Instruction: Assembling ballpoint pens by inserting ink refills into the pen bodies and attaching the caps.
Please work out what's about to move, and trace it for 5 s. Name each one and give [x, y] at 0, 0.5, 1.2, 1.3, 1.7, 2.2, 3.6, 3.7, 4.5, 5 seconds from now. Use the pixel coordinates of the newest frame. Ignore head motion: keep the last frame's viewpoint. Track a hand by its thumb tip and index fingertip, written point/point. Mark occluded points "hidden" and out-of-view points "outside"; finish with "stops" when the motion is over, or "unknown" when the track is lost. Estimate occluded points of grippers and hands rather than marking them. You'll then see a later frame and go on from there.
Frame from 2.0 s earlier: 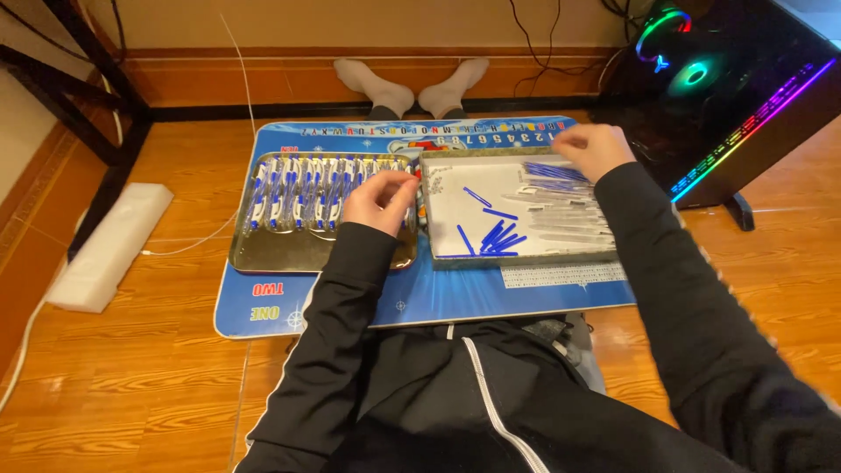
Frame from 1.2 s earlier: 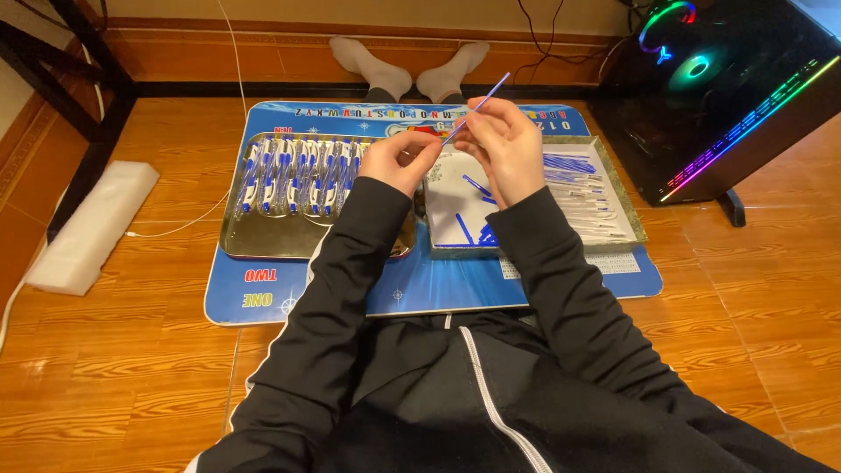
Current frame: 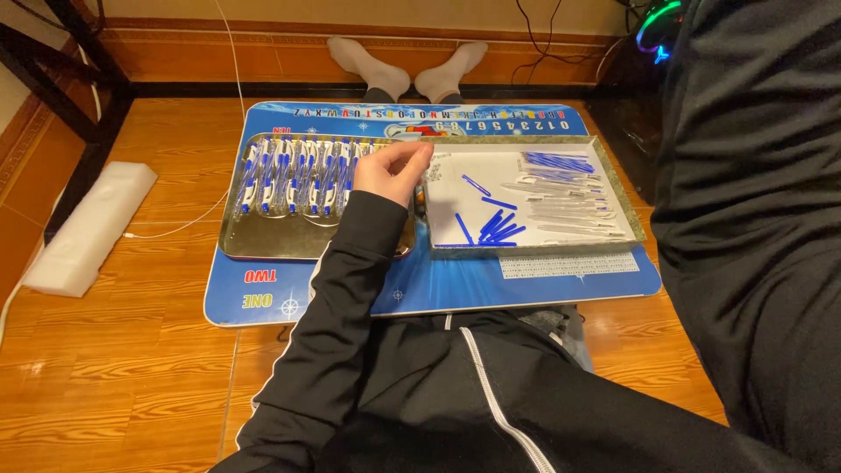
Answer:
clear and white pen body: [407, 160] [403, 161] [409, 165] [409, 167] [415, 164] [417, 155] [409, 146] [374, 145] [320, 154] hidden
short blue pen plunger: [476, 185] [476, 185] [476, 185] [469, 191] [456, 160] [462, 130] hidden hidden hidden hidden
left hand: [429, 151]/[428, 145] [417, 162]/[415, 152] [422, 163]/[423, 154] [423, 166]/[423, 157] [428, 164]/[430, 153] [442, 152]/[437, 141] [415, 155]/[410, 137] [386, 155]/[371, 133] [348, 151]/[339, 146] [449, 155]/[452, 139]
right hand: [507, 49]/[497, 38] outside/[518, 36] [467, 187]/[473, 181] [466, 199]/[467, 193] [456, 164]/[451, 159] [447, 137]/[443, 136] [475, 143]/[468, 124] [475, 146]/[467, 128] [533, 222]/[533, 206] [521, 152]/[517, 133]

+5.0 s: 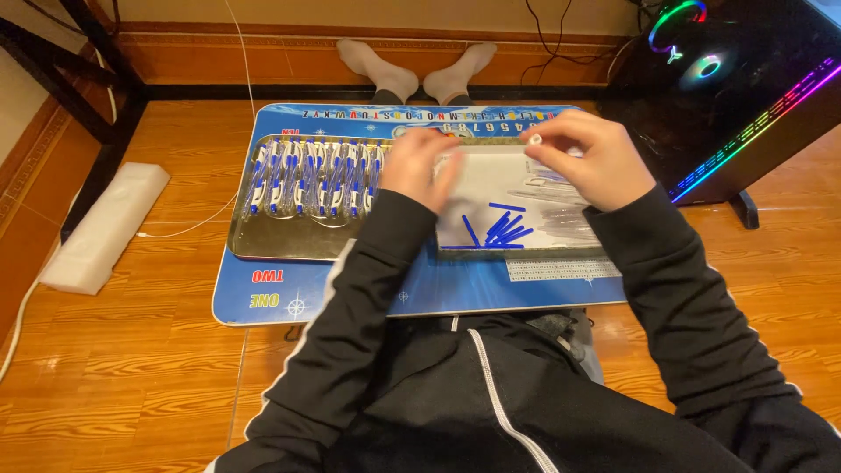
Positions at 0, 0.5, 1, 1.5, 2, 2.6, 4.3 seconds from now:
clear and white pen body: [535, 142] [430, 150] [427, 155] [428, 156] [425, 157] [421, 158] [415, 164]
left hand: [456, 156]/[460, 140] [436, 157]/[435, 140] [435, 165]/[434, 150] [434, 164]/[435, 150] [435, 163]/[433, 148] [429, 164]/[431, 151] [422, 171]/[424, 159]
right hand: [529, 154]/[525, 135] [459, 239]/[457, 219] [451, 252]/[442, 236] [447, 256]/[447, 243] [461, 255]/[461, 246] [454, 206]/[453, 199] unknown

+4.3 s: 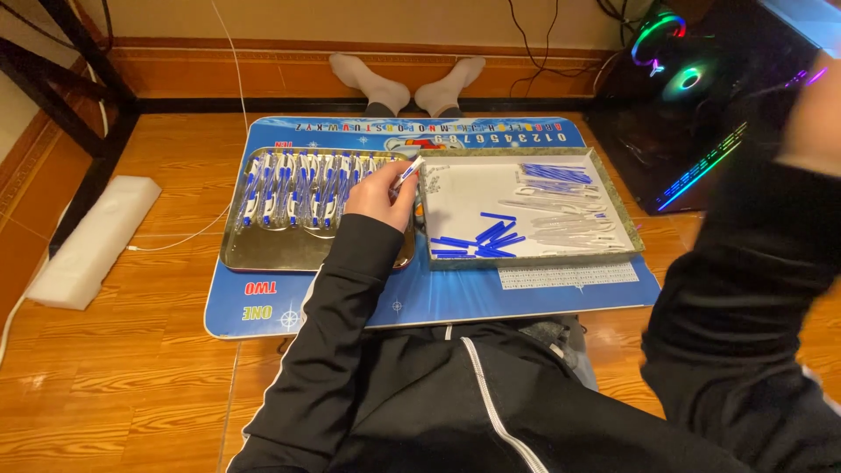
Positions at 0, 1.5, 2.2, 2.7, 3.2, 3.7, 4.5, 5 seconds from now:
clear and white pen body: [406, 173] [407, 180] [406, 185] [411, 203] [416, 207] [408, 198] [413, 202] [414, 201]
left hand: [413, 180]/[415, 169] [414, 185]/[417, 167] [409, 191]/[420, 164] [431, 197]/[434, 191] [439, 201]/[441, 196] [430, 191]/[429, 185] [436, 194]/[434, 185] [438, 196]/[437, 187]

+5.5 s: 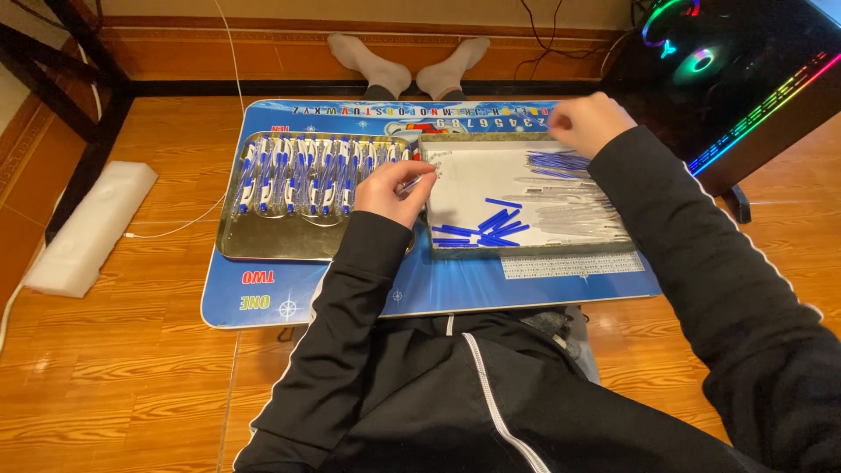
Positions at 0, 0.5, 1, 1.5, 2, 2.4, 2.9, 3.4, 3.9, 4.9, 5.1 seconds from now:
clear and white pen body: [410, 184] [413, 189] [410, 187] [407, 185] [407, 187] [403, 185] [376, 181] [392, 188] [409, 199] [415, 195] [417, 194]
short blue pen plunger: [502, 202] [502, 202] [502, 202] [502, 202] [502, 202] [502, 202] [502, 202] [502, 202] [462, 190] [452, 173] [458, 176]
left hand: [433, 180]/[434, 168] [439, 181]/[438, 172] [432, 178]/[433, 171] [430, 177]/[430, 171] [431, 179]/[431, 173] [425, 178]/[425, 172] [398, 171]/[399, 166] [415, 184]/[415, 172] [434, 193]/[434, 182] [439, 192]/[439, 181] [445, 192]/[443, 183]
right hand: [557, 137]/[557, 132] [494, 152]/[487, 147] [479, 159]/[472, 155] [452, 174]/[447, 152] [439, 177]/[439, 173] [429, 180]/[427, 167] [460, 148]/[460, 147] [502, 196]/[506, 188] [464, 193]/[460, 185] [463, 163]/[462, 149] [467, 171]/[471, 162]

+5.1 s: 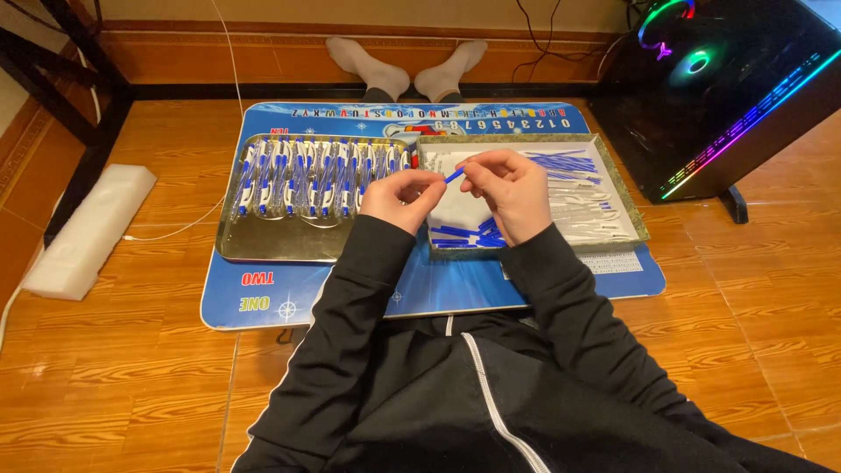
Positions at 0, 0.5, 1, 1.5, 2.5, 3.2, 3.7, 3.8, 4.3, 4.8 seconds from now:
clear and white pen body: [415, 193] [410, 160] [301, 156] [312, 171] hidden hidden hidden hidden hidden hidden
clear and white pen body: hidden hidden hidden hidden [499, 152] [392, 161] [403, 186] stops
left hand: [443, 191]/[440, 182] [427, 165]/[419, 160] [322, 162]/[317, 155] [345, 166]/[340, 165] [428, 178]/[427, 162] [387, 176]/[389, 145] [421, 178]/[422, 170] [429, 179]/[429, 172] [424, 175]/[427, 166] [430, 176]/[434, 169]
right hand: [464, 170]/[468, 162] [455, 172]/[445, 157] [456, 176]/[445, 167] [519, 202]/[522, 194] [503, 156]/[501, 144] [454, 163]/[441, 158] [452, 158]/[441, 147] [442, 158]/[434, 146] [439, 162]/[433, 153] [438, 164]/[435, 156]

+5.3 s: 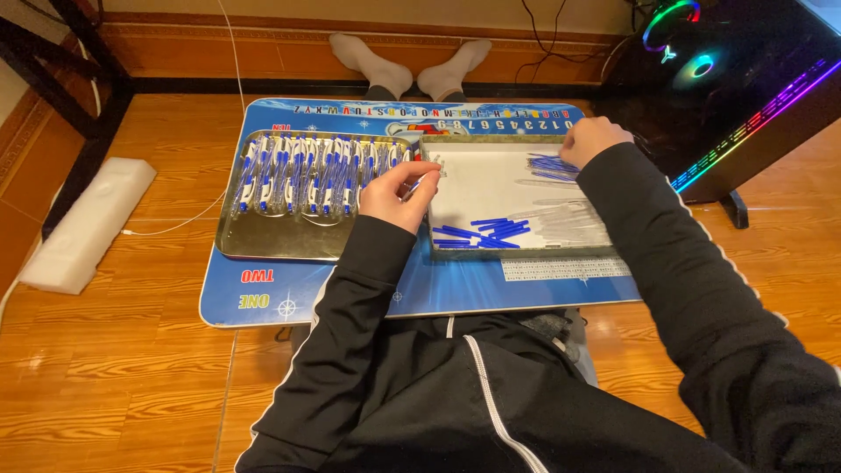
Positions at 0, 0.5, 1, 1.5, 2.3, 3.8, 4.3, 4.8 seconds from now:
clear and white pen body: [411, 189] [412, 189] [413, 188] [420, 194] [408, 189] [414, 193] [441, 202] [439, 193]
short blue pen plunger: hidden hidden hidden hidden hidden [472, 187] [469, 163] [466, 164]
left hand: [435, 178]/[440, 167] [436, 177]/[440, 168] [442, 174]/[444, 167] [448, 185]/[448, 176] [434, 179]/[435, 174] [438, 186]/[436, 181] [466, 192]/[468, 187] [459, 184]/[462, 177]
right hand: [563, 153]/[567, 149] [581, 156]/[580, 156] [486, 172]/[484, 162] [483, 168]/[479, 160] [433, 202]/[437, 199] [457, 168]/[445, 152] [474, 125]/[466, 115] [465, 131]/[464, 123]

